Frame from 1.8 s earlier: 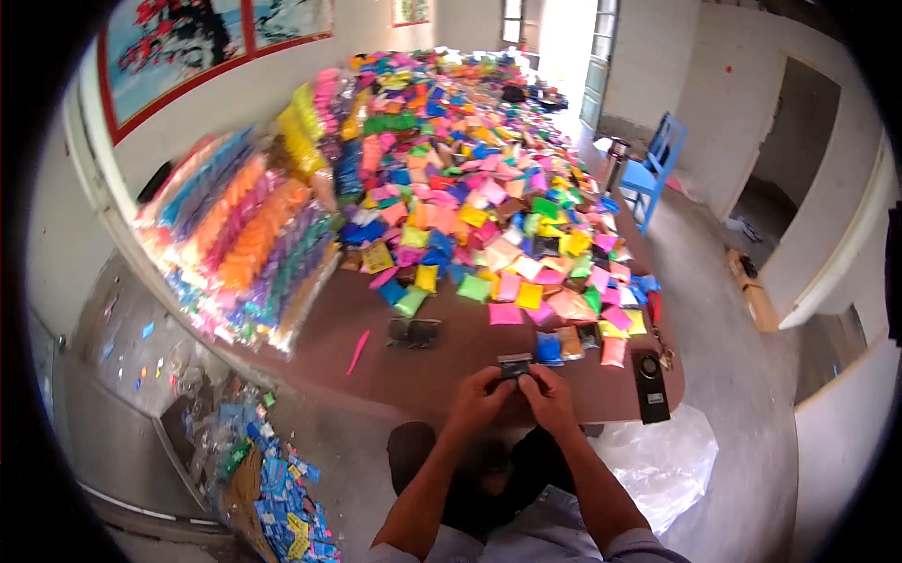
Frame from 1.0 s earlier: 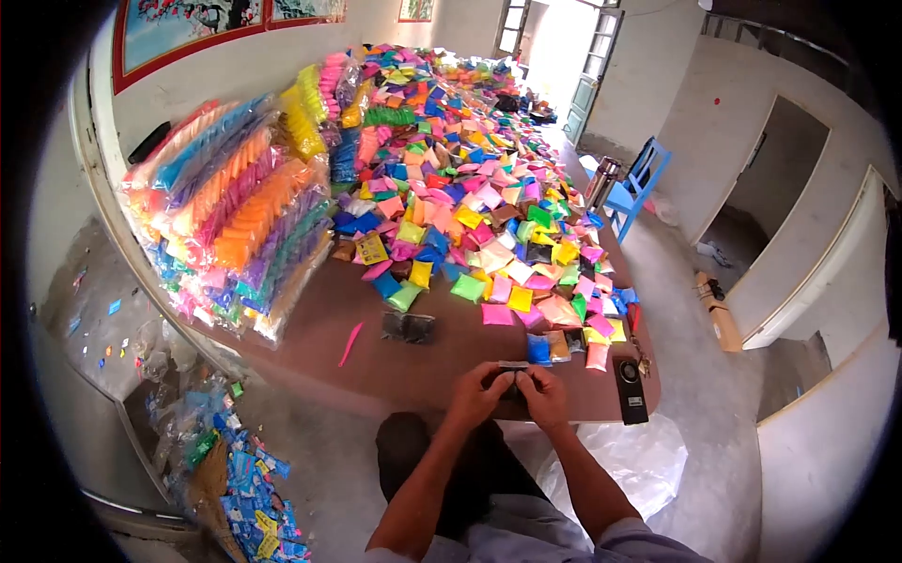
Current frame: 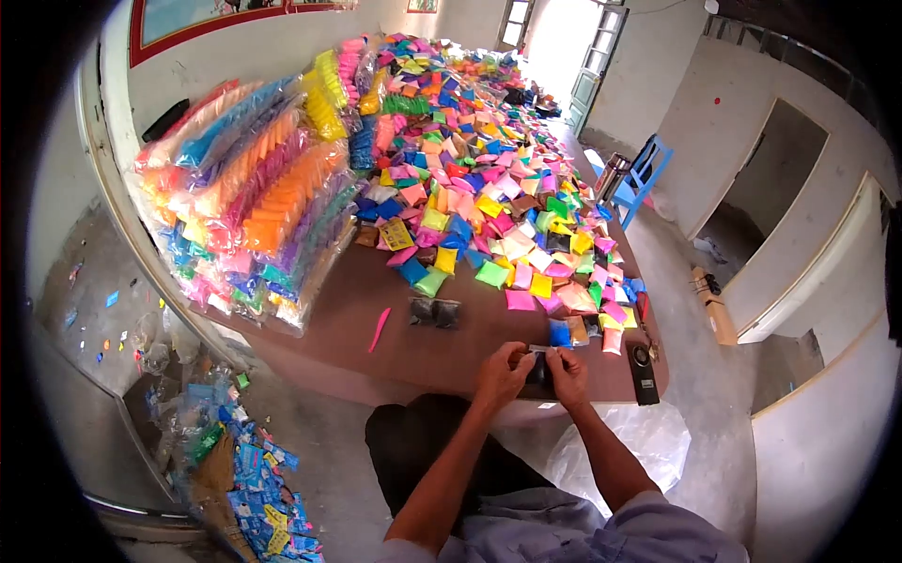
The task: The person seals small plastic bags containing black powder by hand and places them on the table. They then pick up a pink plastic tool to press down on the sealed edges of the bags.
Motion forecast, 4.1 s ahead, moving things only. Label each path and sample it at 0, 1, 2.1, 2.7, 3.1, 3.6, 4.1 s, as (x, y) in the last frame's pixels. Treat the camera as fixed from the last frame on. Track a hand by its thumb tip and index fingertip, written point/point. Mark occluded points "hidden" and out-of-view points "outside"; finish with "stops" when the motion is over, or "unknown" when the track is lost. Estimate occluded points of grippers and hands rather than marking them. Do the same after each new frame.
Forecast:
small bag of black powder: (538, 365) (537, 361) (538, 352) (538, 347) (534, 343) stops
right hand: (550, 350)/(548, 365) (549, 352)/(543, 356) (544, 346)/(541, 342) (544, 346)/(542, 339) (540, 350)/(540, 333) stops

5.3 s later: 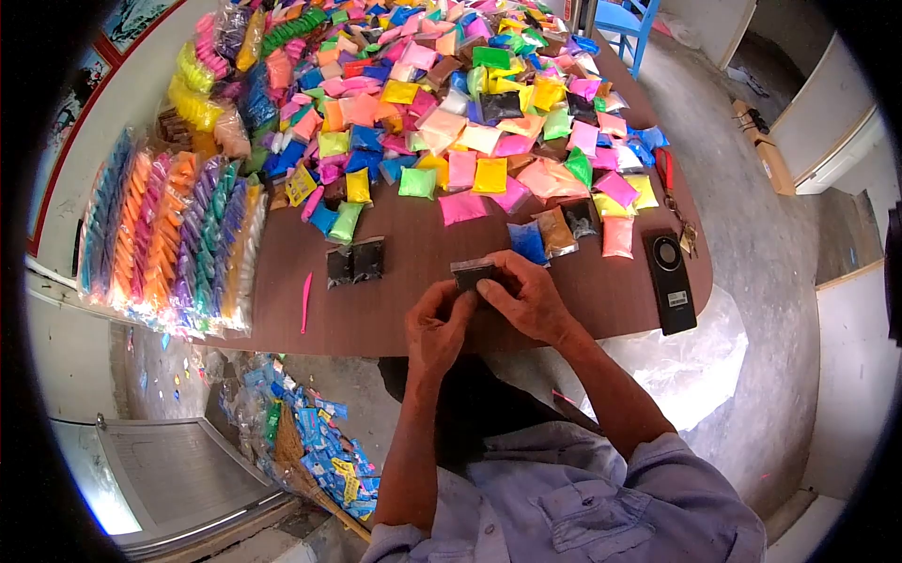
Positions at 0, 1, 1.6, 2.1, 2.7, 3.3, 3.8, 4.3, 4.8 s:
small bag of black powder: (475, 277) (474, 291) (464, 295) (456, 305) (489, 314) (489, 310) (491, 310) (492, 313) (498, 306)
pink plastic tool: (304, 301) (304, 301) (304, 301) (302, 298) (369, 319) (457, 310) (478, 293) (473, 310) (475, 318)
left hand: (471, 295)/(469, 282) (465, 293)/(467, 284) (441, 294)/(435, 282) (309, 305)/(297, 300) (365, 332)/(362, 329) (449, 315)/(443, 318) (473, 297)/(467, 296) (464, 318)/(458, 318) (466, 325)/(459, 327)
right hand: (483, 287)/(483, 269) (484, 288)/(484, 279) (473, 296)/(471, 265) (462, 355)/(456, 315) (500, 355)/(493, 334) (500, 355)/(494, 334) (513, 345)/(503, 332) (508, 344)/(502, 333) (502, 341)/(503, 327)

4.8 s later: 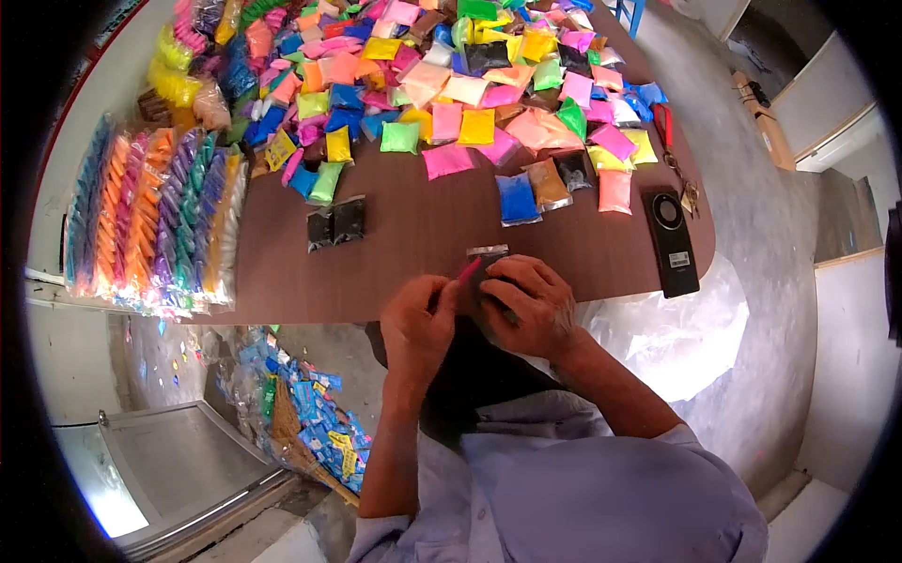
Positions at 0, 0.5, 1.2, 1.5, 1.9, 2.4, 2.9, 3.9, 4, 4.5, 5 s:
small bag of black powder: (486, 263) (489, 265) (487, 267) (483, 273) (483, 273) (485, 275) (485, 276) (490, 276) (494, 277) (498, 279) (488, 278)
pink plastic tool: (462, 277) (465, 281) (454, 287) (469, 288) (460, 283) (471, 282) (457, 280) (458, 268) (478, 271) (472, 262) (473, 285)
left hand: (452, 285)/(445, 286) (454, 289)/(448, 291) (445, 294)/(438, 295) (460, 301)/(454, 303) (450, 295)/(445, 298) (463, 293)/(455, 298) (453, 294)/(445, 299) (455, 278)/(450, 285) (471, 278)/(463, 282) (466, 273)/(459, 277) (464, 296)/(457, 300)
right hand: (491, 301)/(492, 286) (493, 297)/(493, 281) (490, 285)/(493, 272) (489, 283)/(494, 269) (490, 281)/(496, 267) (490, 282)/(496, 267) (490, 294)/(498, 268) (503, 303)/(514, 280) stops

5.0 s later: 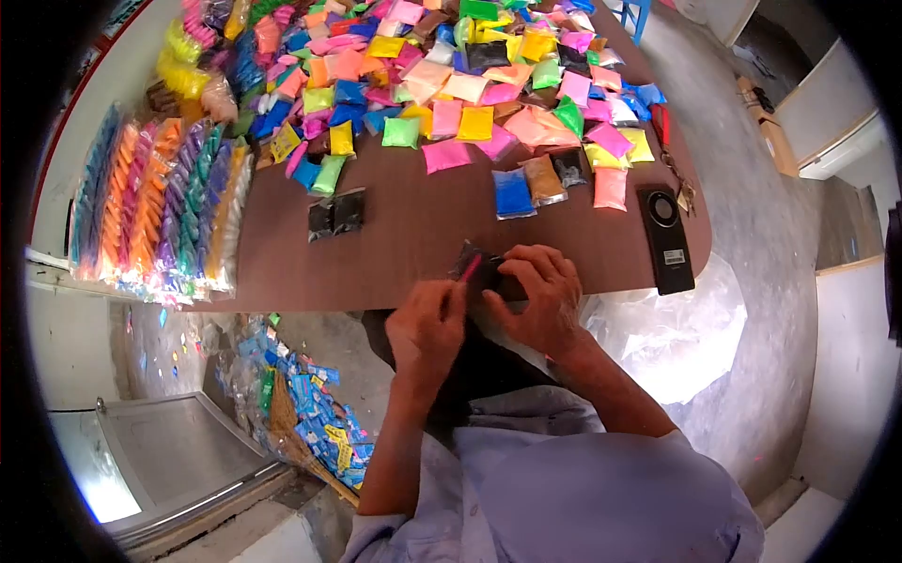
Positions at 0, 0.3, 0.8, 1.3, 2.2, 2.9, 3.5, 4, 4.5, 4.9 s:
small bag of black powder: (482, 269) (482, 269) (484, 259) (481, 262) (413, 229) (380, 201) stops
pink plastic tool: (467, 274) (422, 270) (395, 259) (389, 262) (287, 248) stops
small bag of black powder: (486, 55) (486, 55) (486, 55) (486, 55) (486, 55) (486, 55) (486, 55) (481, 56) (489, 59) (461, 244)
left hand: (457, 285)/(450, 289) (420, 284)/(412, 286) (387, 270)/(383, 274) (379, 275)/(375, 281) (283, 259)/(285, 264) stops
right hand: (494, 295)/(507, 269) (494, 292)/(506, 267) (505, 260)/(506, 252) (491, 282)/(491, 262) (416, 258)/(405, 223) (391, 220)/(375, 190) (394, 220)/(377, 187) (473, 60)/(466, 32) (479, 64)/(481, 38) (454, 255)/(464, 247)

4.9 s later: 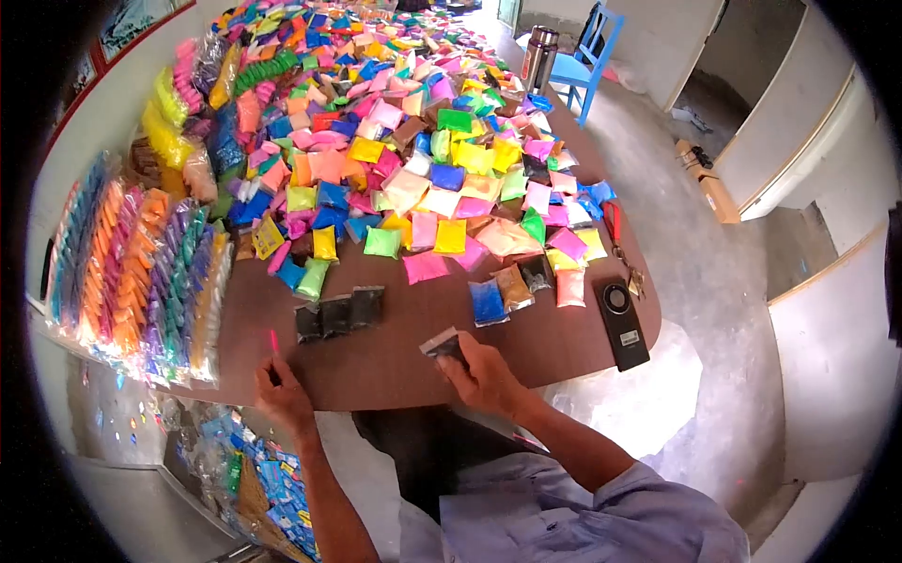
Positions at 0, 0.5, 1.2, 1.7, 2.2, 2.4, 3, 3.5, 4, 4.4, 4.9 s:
left hand: (275, 359)/(274, 362) (276, 357)/(275, 362) (281, 357)/(277, 356) (353, 365)/(339, 358) (440, 348)/(443, 356) (440, 351)/(440, 366) (450, 357)/(443, 371) (448, 355)/(441, 370) (439, 352)/(439, 369) (429, 348)/(435, 356) (435, 350)/(438, 356)
right hand: (443, 361)/(450, 353) (453, 350)/(453, 349) (451, 348)/(456, 344) (457, 346)/(463, 340) (457, 351)/(457, 343) (456, 344)/(455, 346) (464, 334)/(460, 347) (461, 343)/(463, 350) (456, 344)/(454, 349) stops

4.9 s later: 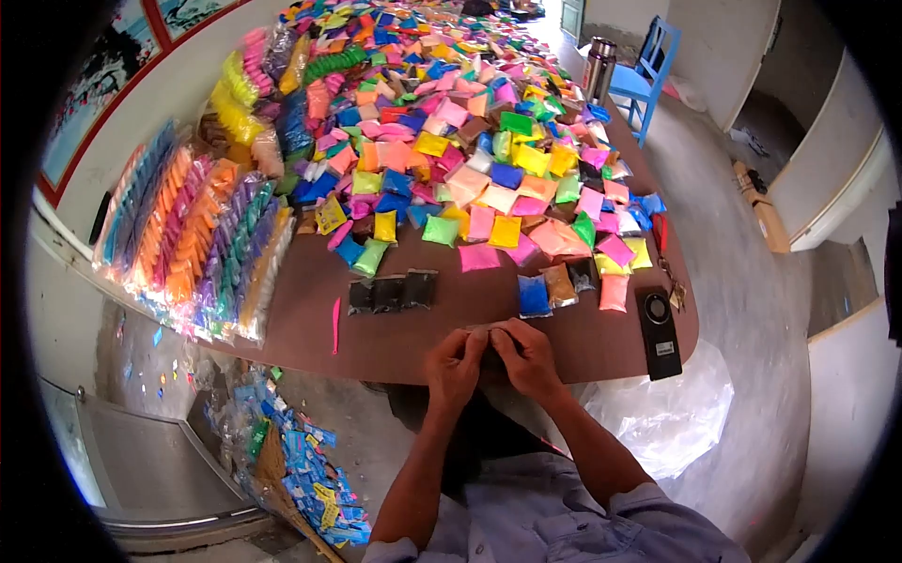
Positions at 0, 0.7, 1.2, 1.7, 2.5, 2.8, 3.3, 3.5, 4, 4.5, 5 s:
small bag of black powder: (488, 338) (487, 339) (486, 337) (490, 328) (501, 318) (492, 328) (491, 328) (481, 333) (484, 344) (483, 341) (482, 335)
right hand: (495, 333)/(490, 331) (498, 331)/(493, 332) (499, 326)/(490, 332) (504, 322)/(499, 324) (505, 324)/(496, 311) (500, 329)/(490, 320) (499, 329)/(494, 321) stops

